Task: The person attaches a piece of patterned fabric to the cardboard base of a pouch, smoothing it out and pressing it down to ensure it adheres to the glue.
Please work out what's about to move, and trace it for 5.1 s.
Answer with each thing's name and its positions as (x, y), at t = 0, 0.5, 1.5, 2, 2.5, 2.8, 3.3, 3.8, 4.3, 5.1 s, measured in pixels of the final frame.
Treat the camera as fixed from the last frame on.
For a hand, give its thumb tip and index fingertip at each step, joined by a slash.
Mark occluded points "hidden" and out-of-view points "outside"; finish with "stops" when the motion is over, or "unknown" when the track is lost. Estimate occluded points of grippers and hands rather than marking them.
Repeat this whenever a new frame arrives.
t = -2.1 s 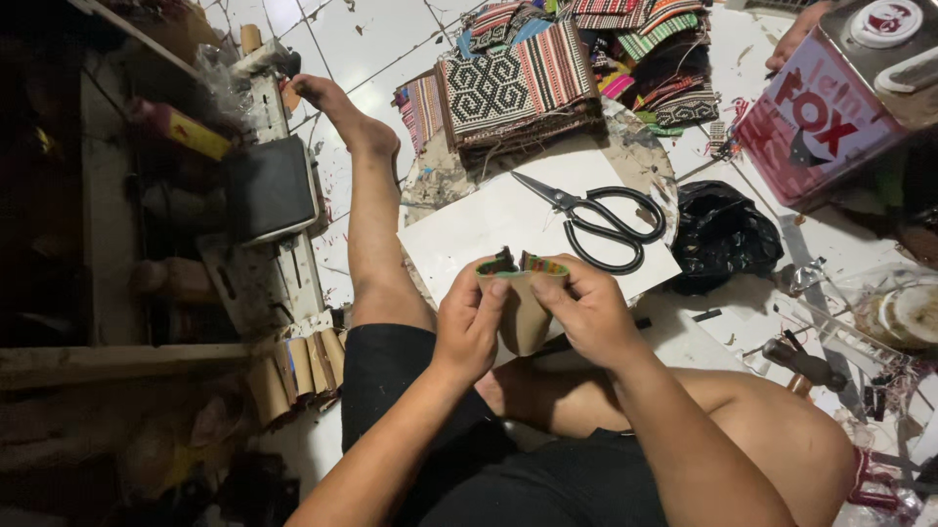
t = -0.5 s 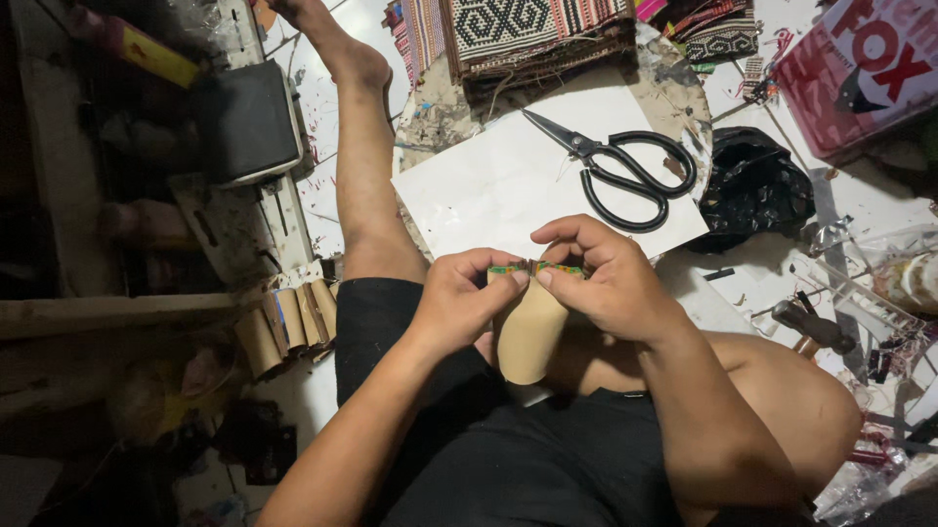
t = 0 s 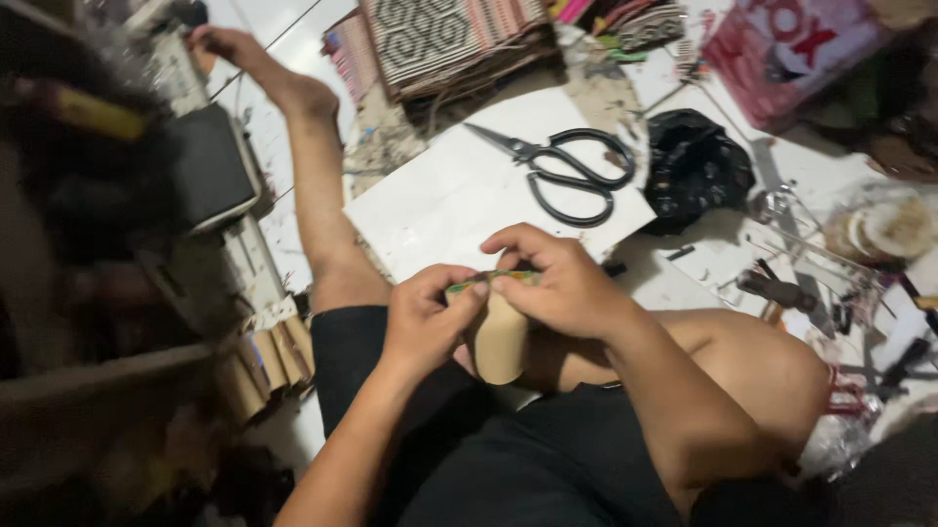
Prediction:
tan pouch piece with colorful striped fabric: (500, 331) (481, 295) (485, 288) (481, 290) (474, 277) (453, 264) (505, 255) (517, 270) (525, 253) (532, 320)
small metal zipper slider: hidden hidden hidden hidden (721, 137) (667, 161) (561, 215) (519, 244) (541, 232) (532, 257)
left hand: (484, 286)/(480, 277) (446, 254)/(448, 253) (459, 254)/(461, 246) (456, 252)/(456, 245) (435, 245)/(434, 240) (429, 239)/(425, 232) (485, 237)/(482, 231) (505, 248)/(504, 242) (500, 250)/(500, 238) (517, 266)/(513, 263)
right hand: (498, 284)/(486, 251) (693, 174)/(690, 173) (669, 166)/(667, 167) (687, 171)/(687, 163) (722, 147)/(732, 128) (669, 174)/(683, 150) (559, 226)/(564, 204) (523, 257)/(524, 240) (544, 238)/(544, 228) (536, 259)/(532, 251)

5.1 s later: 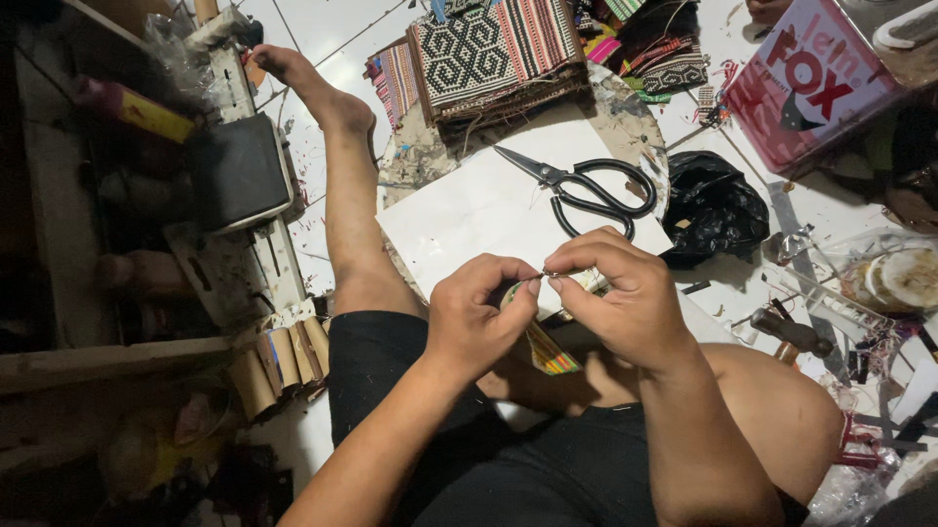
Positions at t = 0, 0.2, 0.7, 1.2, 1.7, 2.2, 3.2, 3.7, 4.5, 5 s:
tan pouch piece with colorful striped fabric: (545, 334) (545, 337) (544, 338) (541, 338) (538, 341) (538, 341) (505, 343) (461, 354) (513, 327) (523, 296)
small metal zipper slider: (550, 274) (548, 274) (545, 276) (540, 276) hidden hidden (470, 228) (428, 220) (517, 276) (514, 265)
left hand: (534, 282)/(531, 279) (535, 280)/(532, 279) (536, 282)/(533, 281) (534, 280)/(531, 274) (534, 279)/(535, 274) (533, 274)/(535, 272) (452, 229)/(455, 221) (411, 227)/(411, 216) (504, 280)/(508, 275) (498, 264)/(499, 263)
right hand: (553, 276)/(550, 268) (555, 278)/(552, 270) (553, 279)/(548, 273) (550, 280)/(546, 272) (550, 279)/(543, 274) (546, 280)/(539, 276) (535, 330)/(538, 290) (473, 442)/(462, 334) (532, 282)/(522, 252) (542, 260)/(520, 246)

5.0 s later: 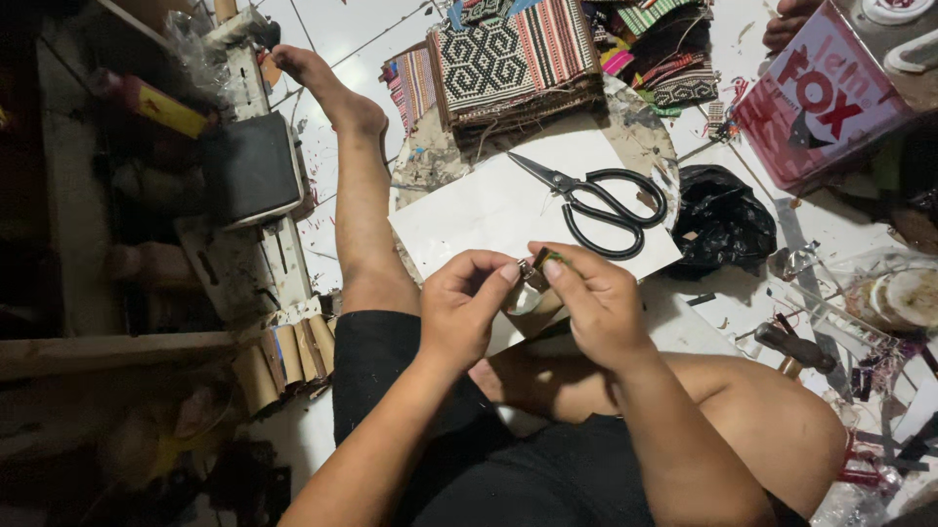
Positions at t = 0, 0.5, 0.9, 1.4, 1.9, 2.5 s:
tan pouch piece with colorful striped fabric: (533, 300) (545, 343) (546, 350) (549, 356) (542, 362) (540, 366)
small metal zipper slider: (526, 269) (537, 293) (540, 303) (540, 309) stops
left hand: (510, 268)/(511, 267) (527, 285)/(529, 282) (529, 292)/(533, 288) (530, 298)/(534, 296) (525, 303)/(533, 298) (523, 304)/(533, 305)
right hand: (554, 266)/(533, 251) (558, 303)/(558, 261) (557, 313)/(550, 271) (553, 315)/(541, 284) (550, 326)/(538, 293) (550, 327)/(535, 294)

